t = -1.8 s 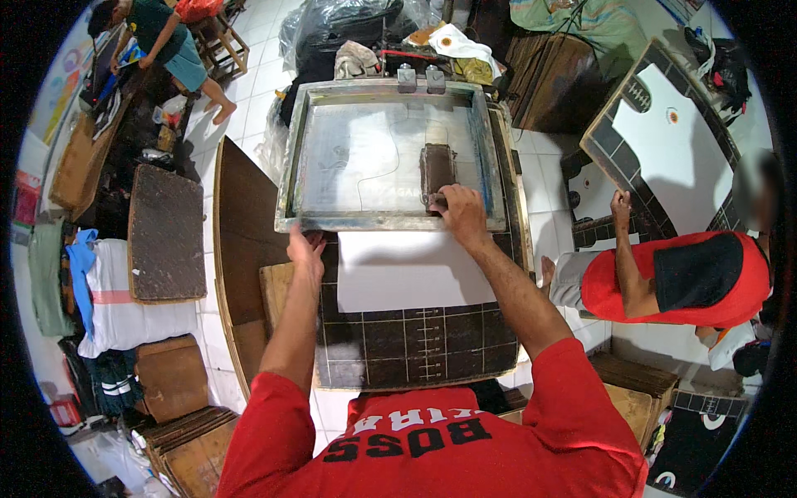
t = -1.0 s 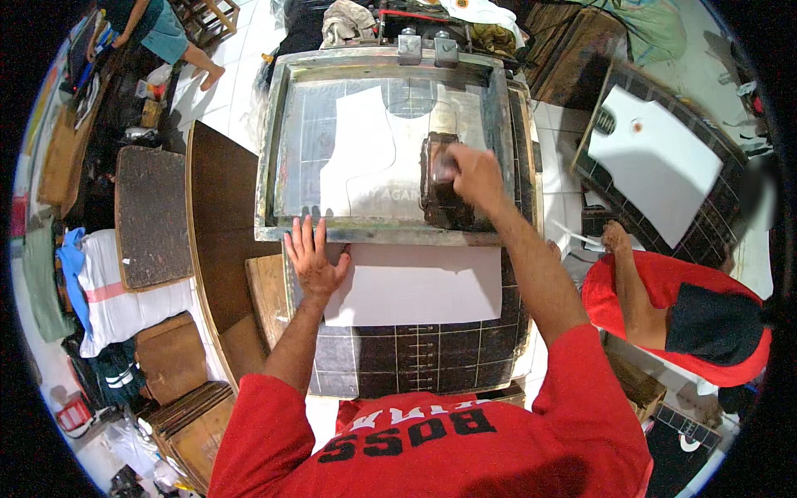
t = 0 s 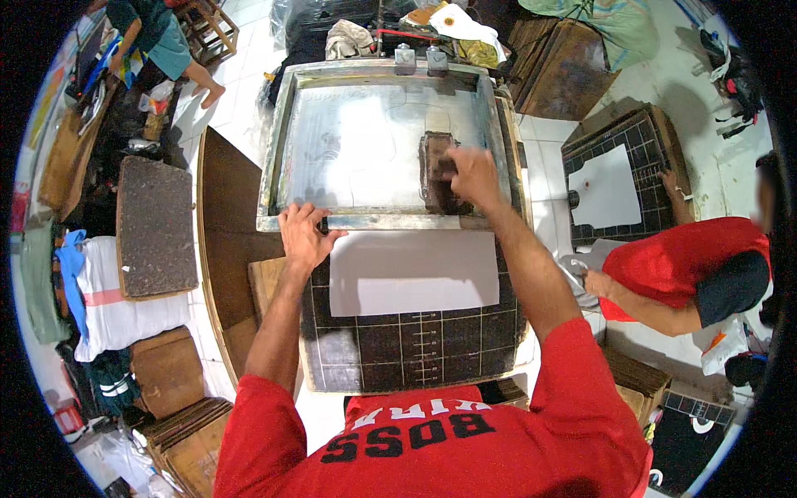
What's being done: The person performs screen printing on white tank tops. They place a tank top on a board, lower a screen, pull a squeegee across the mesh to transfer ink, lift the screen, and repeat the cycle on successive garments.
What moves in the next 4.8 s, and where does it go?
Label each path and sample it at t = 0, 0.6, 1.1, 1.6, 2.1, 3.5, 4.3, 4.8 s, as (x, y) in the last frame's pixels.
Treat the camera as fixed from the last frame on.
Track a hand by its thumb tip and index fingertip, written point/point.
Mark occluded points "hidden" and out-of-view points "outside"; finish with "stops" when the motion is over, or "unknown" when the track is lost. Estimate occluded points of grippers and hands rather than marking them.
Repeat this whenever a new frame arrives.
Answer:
metal-framed printing screen: (386, 147) (382, 144) (380, 56) (415, 15) (366, 19) (372, 37) (362, 16) (368, 97)
small ink squeegee: (446, 162) (449, 207) (549, 19) outside outside outside (482, 56) (465, 99)
black grid board with white tank top: hidden hidden hidden (230, 337) (184, 372) (386, 256) (405, 245) (399, 241)
left hand: (343, 234)/(326, 214) (343, 228)/(324, 210) (189, 240)/(180, 230) (234, 374)/(231, 368) (182, 381)/(175, 382) (305, 364)/(286, 363) (322, 364)/(294, 356) (219, 189)/(244, 172)
right hand: (456, 170)/(451, 156) (450, 221)/(456, 207) (517, 14)/(548, 6) outside outside outside outside (444, 93)/(471, 96)

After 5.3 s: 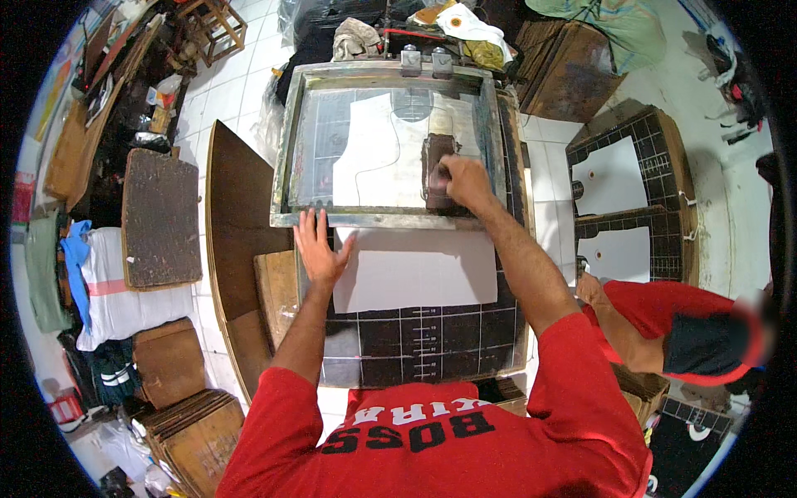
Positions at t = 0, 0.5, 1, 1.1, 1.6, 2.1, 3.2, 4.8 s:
metal-framed printing screen: (391, 147) (390, 146) (387, 144) (388, 143) (386, 141) (379, 142) (397, 25) (376, 51)
small ink squeegee: (441, 174) (441, 180) (442, 189) (443, 189) (449, 153) (447, 211) outside hidden
black grid board with white tank top and red dot: hidden hidden hidden hidden hidden hidden (203, 240) (405, 242)
left hand: (347, 234)/(321, 210) (343, 246)/(320, 214) (343, 238)/(321, 209) (338, 233)/(323, 211) (337, 227)/(323, 213) (337, 226)/(323, 210) (190, 267)/(182, 268) (317, 338)/(293, 333)
right hand: (442, 177)/(444, 168) (445, 182)/(447, 172) (453, 192)/(449, 183) (454, 194)/(449, 184) (454, 157)/(451, 143) (448, 218)/(452, 205) outside outside

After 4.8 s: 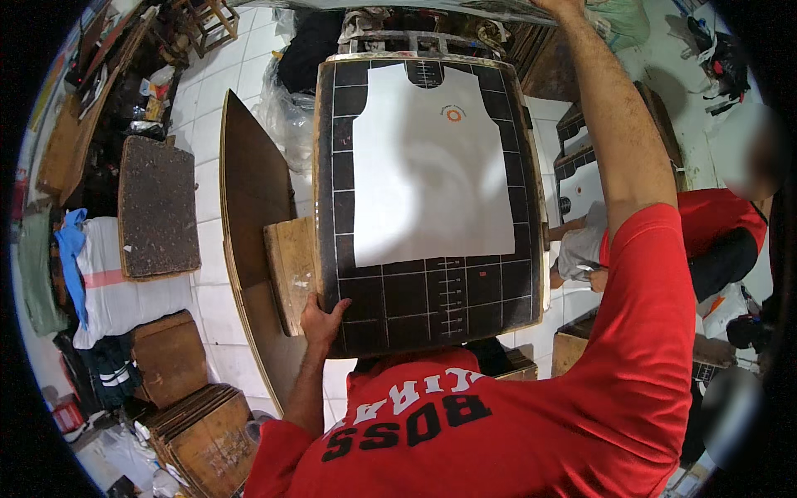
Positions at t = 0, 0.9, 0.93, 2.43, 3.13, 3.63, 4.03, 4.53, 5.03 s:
metal-framed printing screen: (430, 7) (431, 21) (432, 31) (407, 112) (409, 108) (415, 103) (420, 30) outside outside
small ink squeegee: hidden outside (518, 13) (458, 138) (458, 100) (472, 159) (533, 16) outside outside
black grid board with white tank top and red streaks: hidden hidden hidden hidden hidden hidden hidden (253, 241) (236, 329)
left hand: (348, 300)/(319, 299) (326, 216)/(299, 207) (316, 182)/(295, 172) (366, 198)/(352, 167) (366, 186)/(351, 166) (369, 179)/(352, 156) (239, 120)/(218, 103) (251, 331)/(260, 331) (236, 353)/(227, 357)
right hand: outside outside (493, 8)/(517, 11) (470, 146)/(466, 133) (463, 106)/(462, 91) (468, 169)/(475, 153) (509, 7)/(530, 12) outside outside

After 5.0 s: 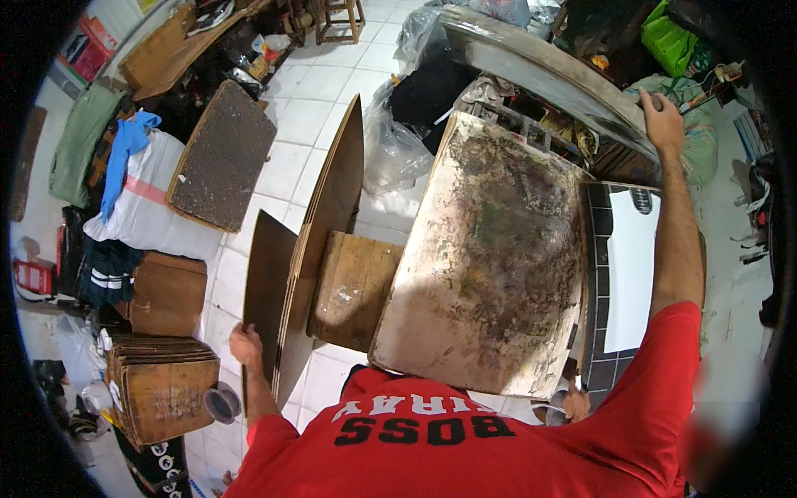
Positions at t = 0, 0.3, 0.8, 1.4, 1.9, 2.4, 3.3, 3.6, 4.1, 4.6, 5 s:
metal-framed printing screen: (548, 85) (545, 75) (545, 82) (559, 92) (541, 102) (543, 104) (510, 196) (497, 196) (494, 197) (497, 196) (509, 195)
small ink squeegee: (656, 102) (642, 88) (639, 81) (647, 103) hidden hidden (531, 251) (532, 219) (529, 234) (523, 252) (534, 250)
black grid board with white tank top and red streaks: (265, 305) (267, 294) (366, 278) (379, 238) (482, 283) (488, 282) (490, 275) stops
left hand: (251, 326)/(240, 325) (232, 351)/(227, 342) (318, 392)/(295, 397) (252, 335)/(260, 350) (366, 333)/(344, 326) (377, 332)/(354, 323) (385, 195)/(398, 201) (443, 259)/(437, 224) (437, 262)/(435, 227) (436, 260)/(438, 226) (453, 247)/(442, 222)
right hand: (640, 90)/(654, 94) (629, 81)/(643, 81) (626, 77)/(640, 74) (630, 93)/(648, 90) (631, 93)/(642, 105) (644, 91)/(654, 100) (520, 252)/(533, 250) (533, 228)/(537, 222) (534, 240)/(536, 231) (528, 264)/(531, 252) (526, 250)/(540, 250)

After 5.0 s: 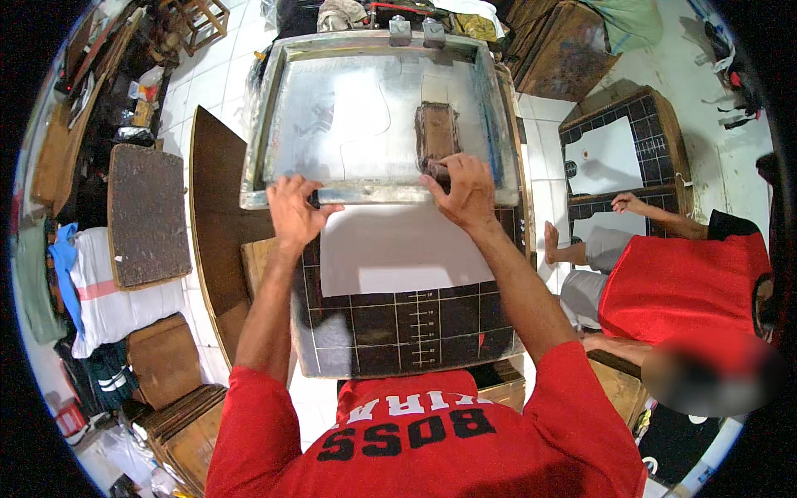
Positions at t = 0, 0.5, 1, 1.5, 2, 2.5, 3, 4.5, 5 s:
metal-framed printing screen: (379, 120) (336, 4) outside outside outside outside outside (378, 119) (376, 125)
small ink squeegee: (438, 171) (484, 67) outside outside outside outside outside (434, 168) (420, 139)
black grid board with white tank top: hidden hidden (197, 212) (139, 273) (276, 240) (297, 239) (402, 224) (407, 212) (407, 212)
left hand: (341, 207)/(316, 186) (181, 210)/(168, 216) (200, 254)/(193, 258) (169, 355)/(162, 352) (285, 373)/(286, 373) (217, 353)/(228, 360) (318, 341)/(297, 340) (265, 176)/(288, 172) (352, 227)/(324, 190)
right hand: (428, 175)/(447, 167) outside outside outside outside outside outside (425, 173)/(442, 161) (425, 149)/(421, 138)

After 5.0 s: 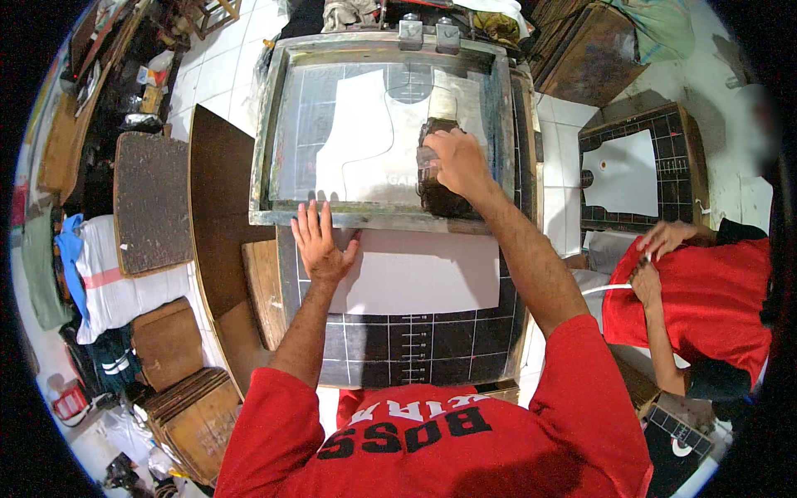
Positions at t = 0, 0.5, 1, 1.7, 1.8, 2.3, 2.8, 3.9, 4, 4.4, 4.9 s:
metal-framed printing screen: (384, 132) (386, 133) (383, 133) (387, 134) (388, 134) (377, 43) outside outside outside outside (400, 5)
small ink squeegee: (430, 152) (438, 196) (444, 164) (445, 178) (441, 192) (480, 85) outside outside outside outside hidden
black grid board with white tank top and yellow mark: hidden hidden hidden hidden hidden hidden hidden (251, 307) (285, 285) (385, 251) (407, 241)
left hand: (354, 238)/(325, 201) (354, 238)/(328, 202) (354, 239)/(328, 203) (352, 231)/(331, 200) (349, 224)/(330, 202) (198, 145)/(142, 134) (243, 239)/(242, 228) (297, 410)/(297, 408) (365, 418)/(366, 410) (383, 376)/(376, 353) (306, 329)/(281, 318)
right hand: (434, 163)/(430, 151) (454, 204)/(444, 188) (458, 166)/(449, 149) (458, 190)/(453, 172) (456, 204)/(451, 185) outside/(539, 4) outside outside outside outside outside

